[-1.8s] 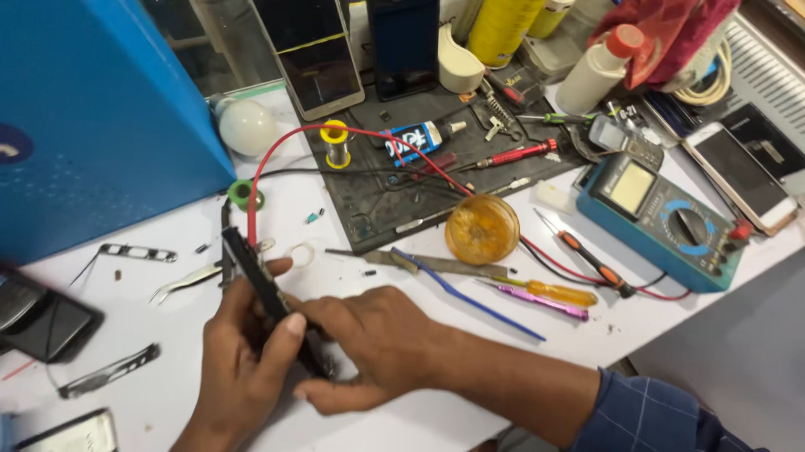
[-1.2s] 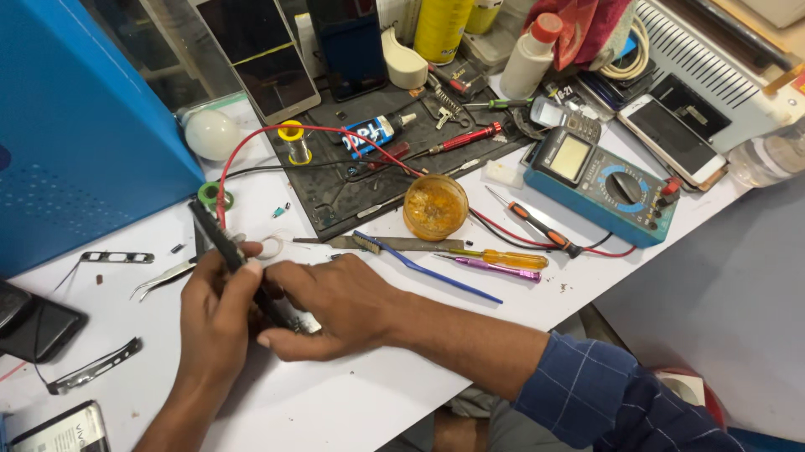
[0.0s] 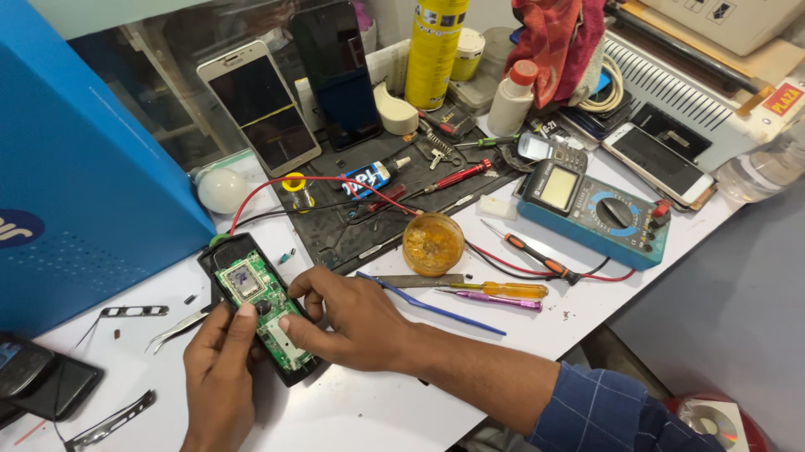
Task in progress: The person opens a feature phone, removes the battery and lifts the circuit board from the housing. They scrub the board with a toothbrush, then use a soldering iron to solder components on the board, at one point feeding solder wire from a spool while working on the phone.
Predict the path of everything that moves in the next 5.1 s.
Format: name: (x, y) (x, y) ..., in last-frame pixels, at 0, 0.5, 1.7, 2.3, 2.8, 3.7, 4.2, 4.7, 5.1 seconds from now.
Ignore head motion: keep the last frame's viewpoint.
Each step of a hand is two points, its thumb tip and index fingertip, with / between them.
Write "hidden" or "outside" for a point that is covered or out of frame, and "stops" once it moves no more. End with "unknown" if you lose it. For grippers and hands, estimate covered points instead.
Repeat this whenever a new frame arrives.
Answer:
opened black feature phone with green circuit board: (262, 306) (259, 306) (248, 312) (262, 301) (262, 294) (238, 304) (249, 306) (282, 307) (288, 306)
left hand: (246, 310)/(268, 299) (258, 321)/(258, 289) (241, 330)/(233, 290) (257, 317)/(259, 292) (266, 311)/(261, 277) (217, 311)/(235, 291) (236, 305)/(241, 281) (220, 300)/(228, 282) (221, 306)/(226, 289)
right hand: (289, 327)/(301, 296) (289, 337)/(294, 288) (288, 338)/(291, 301) (294, 325)/(297, 291) (299, 318)/(297, 284) (336, 243)/(343, 262) (308, 320)/(309, 296) (328, 313)/(332, 310) (333, 307)/(333, 304)

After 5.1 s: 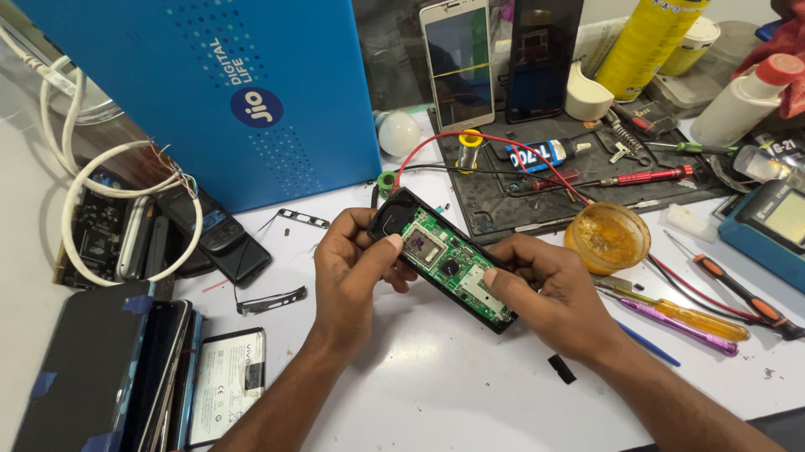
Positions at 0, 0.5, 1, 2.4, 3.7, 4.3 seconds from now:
opened black feature phone with green circuit board: (447, 262) (454, 286) (454, 313) (452, 297) stops
left hand: (392, 240)/(395, 226) (391, 246)/(373, 195) (364, 231)/(372, 217) (449, 316)/(450, 270) (445, 317)/(457, 253) (445, 315)/(458, 253)
right hand: (490, 279)/(485, 277) (491, 286)/(486, 282) (491, 309)/(485, 292) (470, 330)/(460, 273) (467, 327)/(461, 279) (466, 327)/(462, 281)

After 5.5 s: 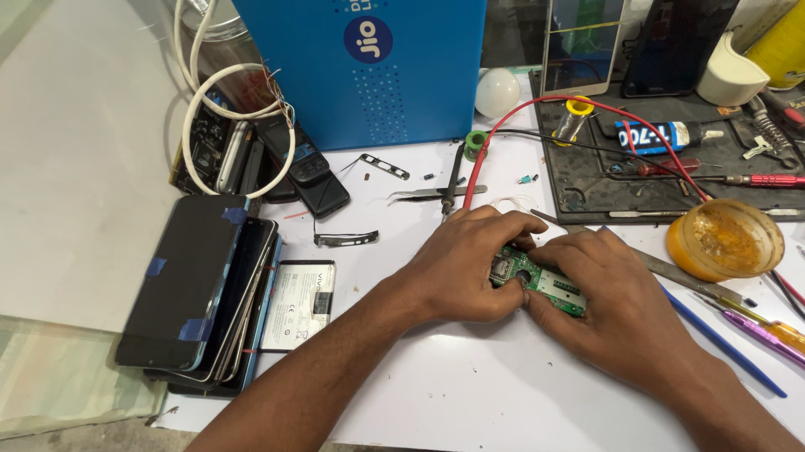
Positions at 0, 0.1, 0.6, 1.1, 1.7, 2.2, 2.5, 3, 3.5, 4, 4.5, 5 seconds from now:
opened black feature phone with green circuit board: (525, 275) (524, 274) (526, 280) (517, 283) (526, 305) (528, 307) (527, 306) (531, 308) (534, 308) (535, 306) stops
blue toothbrush: (714, 336) (714, 336) (700, 323) (688, 311) (744, 350) outside (737, 361) (753, 392) (633, 404) (636, 400) (753, 419) (729, 398)
left hand: (514, 288)/(541, 229) (515, 287)/(542, 225) (522, 303)/(553, 223) (531, 316)/(554, 237) (535, 325)/(538, 263) (529, 336)/(536, 280) (527, 336)/(533, 285) (530, 342)/(535, 286) (526, 340)/(537, 284) (528, 337)/(533, 283) (547, 309)/(557, 266) (562, 312)/(565, 296)
right hand: (535, 304)/(537, 258) (533, 304)/(538, 258) (585, 296)/(593, 243) (717, 359)/(733, 330) (766, 395)/(789, 373) outside (762, 381)/(775, 368) (774, 399)/(785, 399) (644, 438)/(645, 420) (632, 432)/(633, 413) (792, 436)/(767, 406) (780, 413)/(740, 385)

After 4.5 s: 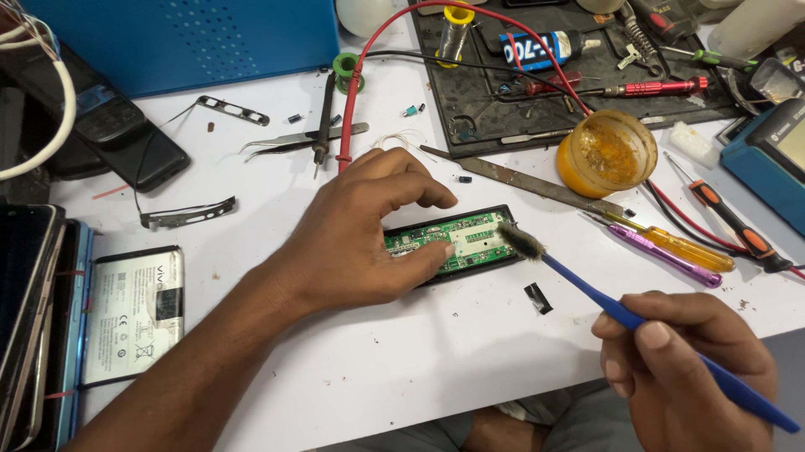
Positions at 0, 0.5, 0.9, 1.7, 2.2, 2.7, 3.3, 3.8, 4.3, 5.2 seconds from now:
blue toothbrush: (629, 319) (609, 303) (649, 285) (582, 297) stops
tiny metal component: hidden (466, 238) (434, 188) (454, 208) (482, 232) (475, 242) (578, 297) outside outside hidden
left hand: (441, 255)/(447, 206) (456, 256)/(457, 238) (424, 198)/(424, 193) (442, 204)/(443, 215) (468, 245)/(453, 248) (466, 253)/(456, 246) (542, 300)/(549, 292) outside outside (598, 342)/(584, 338)
right hand: (659, 329)/(640, 306) (649, 310)/(618, 291) (654, 300)/(652, 278) (614, 281)/(614, 231) (489, 248)/(497, 230) (475, 254)/(493, 239) (595, 316)/(615, 305) outside outside unknown

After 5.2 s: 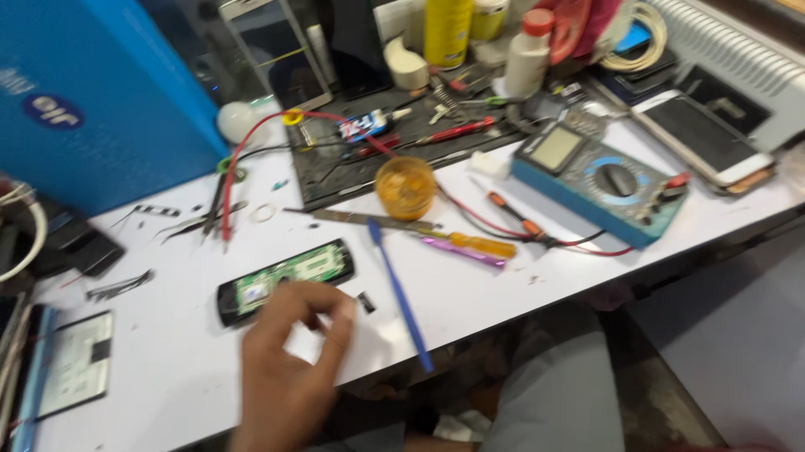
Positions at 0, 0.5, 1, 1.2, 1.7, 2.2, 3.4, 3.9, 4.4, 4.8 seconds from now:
opened black feature phone with green circuit board: (284, 277) (296, 277) (312, 284) (312, 293) (309, 291) (329, 254) stops
yellow and blue soldering iron: outside (597, 280) (465, 263) (475, 263) (479, 251) (482, 267) (448, 281) (446, 286) stops
left hand: (347, 313)/(342, 313) (251, 280)/(252, 275) (277, 277)/(278, 277) (297, 265)/(299, 262) (293, 254)/(297, 255) (307, 270)/(309, 269) stops

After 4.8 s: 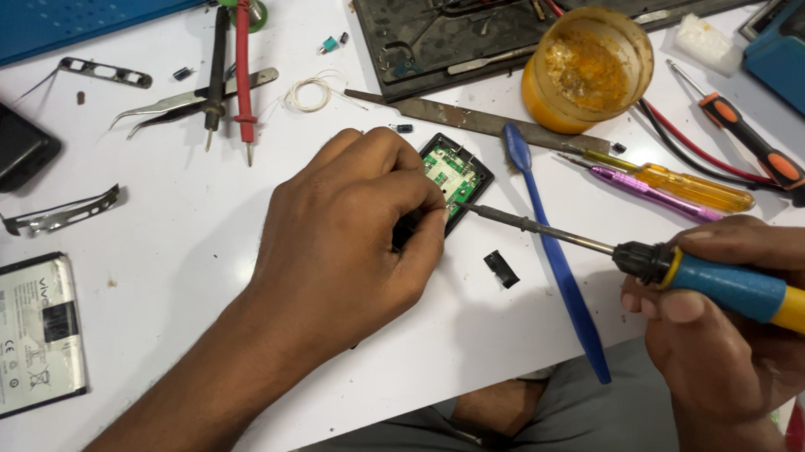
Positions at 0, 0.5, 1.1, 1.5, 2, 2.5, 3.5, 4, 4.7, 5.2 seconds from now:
yellow and blue soldering iron: (727, 286) (708, 293) (696, 298) (693, 300) (687, 301) (685, 302) (677, 307) (682, 303) (679, 301) (728, 290)
left hand: (436, 221)/(427, 215) (436, 223)/(429, 221) (434, 227)/(428, 235) (440, 222)/(429, 235) (438, 223)/(419, 241) (438, 222)/(423, 235) (426, 225)/(420, 218) stops
right hand: (683, 273)/(703, 234) (670, 281)/(705, 250) (659, 281)/(690, 250) (653, 283)/(685, 252) (653, 287)/(682, 253) (649, 288)/(673, 255) (636, 285)/(661, 254) (653, 297)/(680, 264) (652, 290)/(674, 261) (689, 278)/(700, 218)

